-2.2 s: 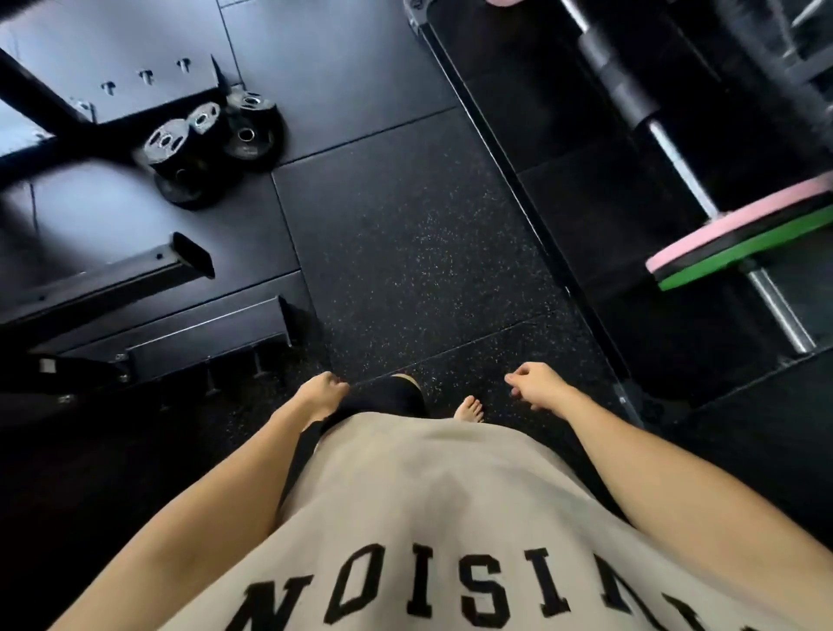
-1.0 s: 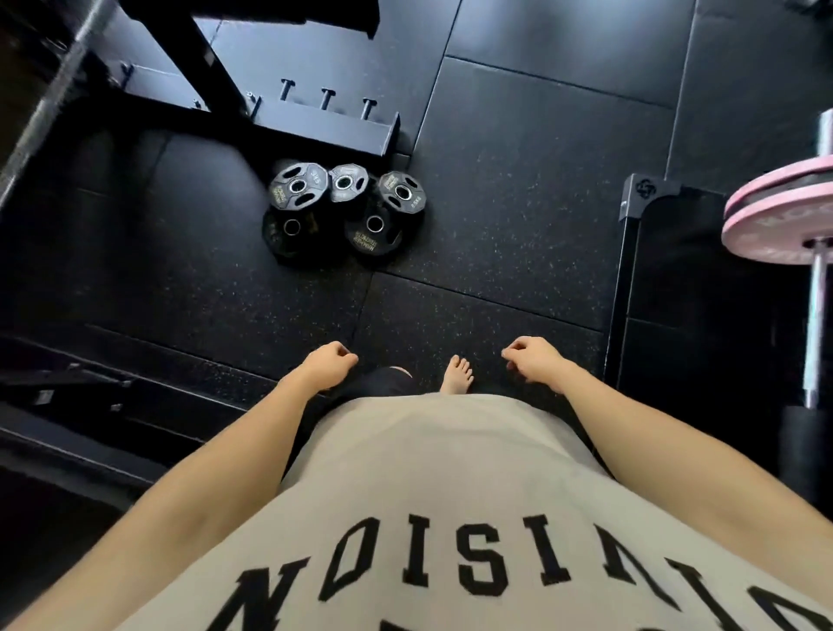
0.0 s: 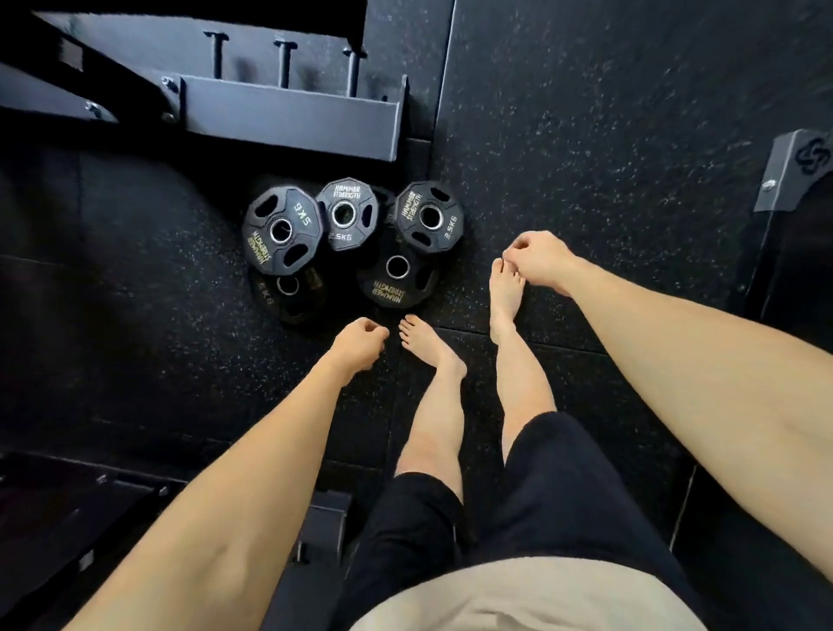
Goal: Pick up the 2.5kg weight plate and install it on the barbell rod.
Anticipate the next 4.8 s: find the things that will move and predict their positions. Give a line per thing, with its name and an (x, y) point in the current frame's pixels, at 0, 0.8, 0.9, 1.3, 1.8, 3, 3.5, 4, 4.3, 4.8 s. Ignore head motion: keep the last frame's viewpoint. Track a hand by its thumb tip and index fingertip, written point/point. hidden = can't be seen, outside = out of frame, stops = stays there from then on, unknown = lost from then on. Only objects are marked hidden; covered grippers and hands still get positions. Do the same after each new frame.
black 2.5kg Hammer Strength weight plate: (429, 217) (429, 219) (429, 220) (436, 227) (440, 236) hidden hidden outside outside outside
left hand: (385, 328)/(385, 333) (422, 241)/(411, 246) (423, 242)/(410, 242) (418, 246)/(410, 242) (396, 250)/(385, 241) unknown
right hand: (505, 251)/(503, 257) (446, 194)/(452, 187) (442, 194)/(448, 186) (458, 207)/(465, 202) (482, 215)/(491, 209) unknown

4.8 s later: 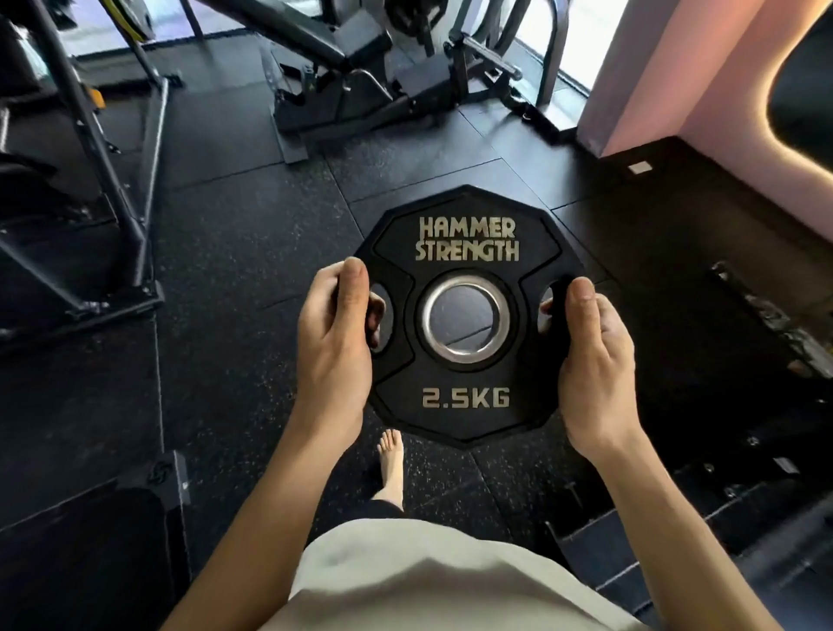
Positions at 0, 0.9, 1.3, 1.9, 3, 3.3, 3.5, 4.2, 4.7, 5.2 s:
black 2.5kg Hammer Strength weight plate: (465, 319) (532, 9) outside outside outside outside outside outside outside hidden
left hand: (354, 259)/(381, 284) outside outside outside outside outside outside outside outside unknown
right hand: (582, 280)/(544, 316) outside/(572, 18) outside outside outside outside outside outside outside unknown

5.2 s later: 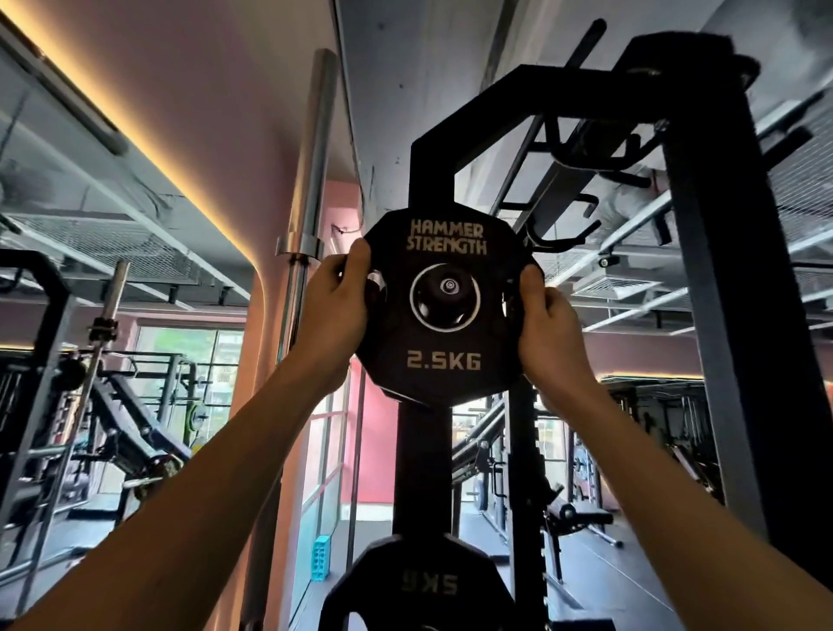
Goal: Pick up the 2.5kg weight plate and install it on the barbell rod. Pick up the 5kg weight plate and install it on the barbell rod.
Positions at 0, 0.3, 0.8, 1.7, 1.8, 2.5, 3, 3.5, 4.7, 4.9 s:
black 2.5kg Hammer Strength weight plate: (444, 299) (438, 319) (434, 333) (453, 404) hidden hidden hidden hidden hidden hidden
left hand: (361, 238)/(380, 267) (369, 267)/(380, 279) (372, 291)/(378, 296) outside outside unknown
right hand: (531, 261)/(501, 292) (508, 285)/(485, 310) (496, 304)/(475, 326) outside outside unknown

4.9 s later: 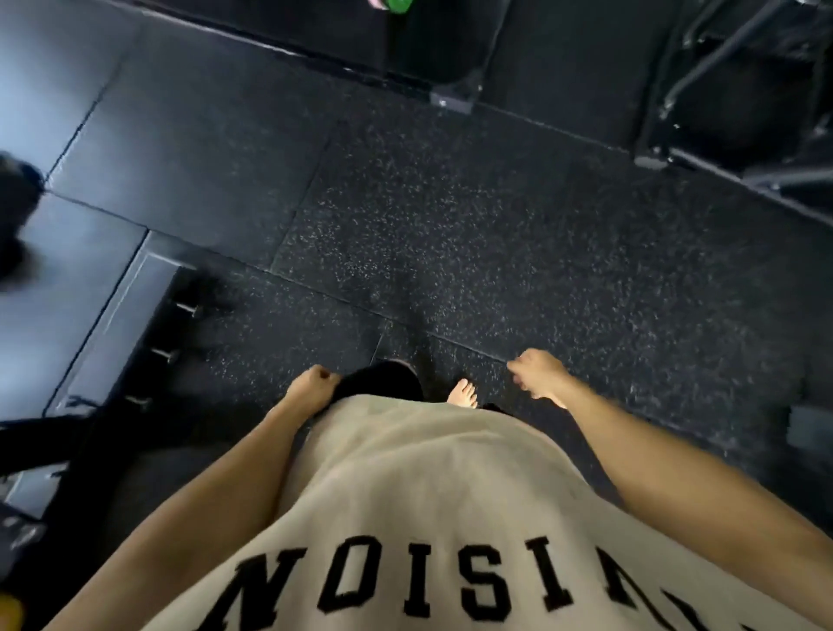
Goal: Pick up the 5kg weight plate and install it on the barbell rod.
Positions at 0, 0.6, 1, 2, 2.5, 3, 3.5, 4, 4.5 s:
left hand: (336, 372)/(331, 381) (261, 189)/(264, 205) (205, 127)/(212, 143) outside outside unknown
right hand: (506, 357)/(511, 368) (396, 116)/(399, 115) (291, 20)/(294, 16) outside outside outside outside outside outside

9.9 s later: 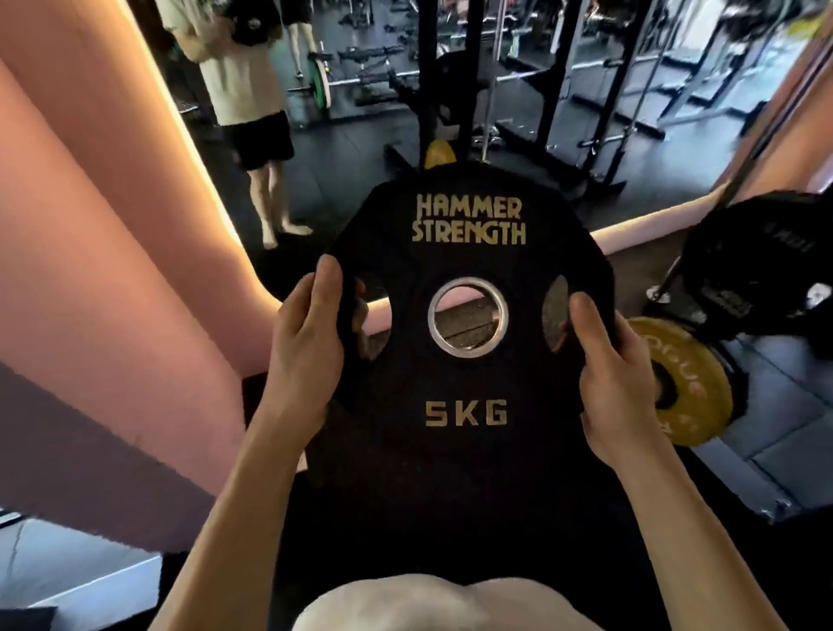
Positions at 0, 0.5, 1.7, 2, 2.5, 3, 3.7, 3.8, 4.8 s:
black 5kg Hammer Strength weight plate: (467, 317) (577, 189) outside outside outside outside outside outside hidden
left hand: (331, 256)/(366, 298) (521, 114)/(523, 153) outside outside outside outside outside outside (541, 331)/(531, 334)
right hand: (575, 298)/(551, 293) (680, 199)/(667, 206) outside outside outside outside outside outside (620, 400)/(606, 416)

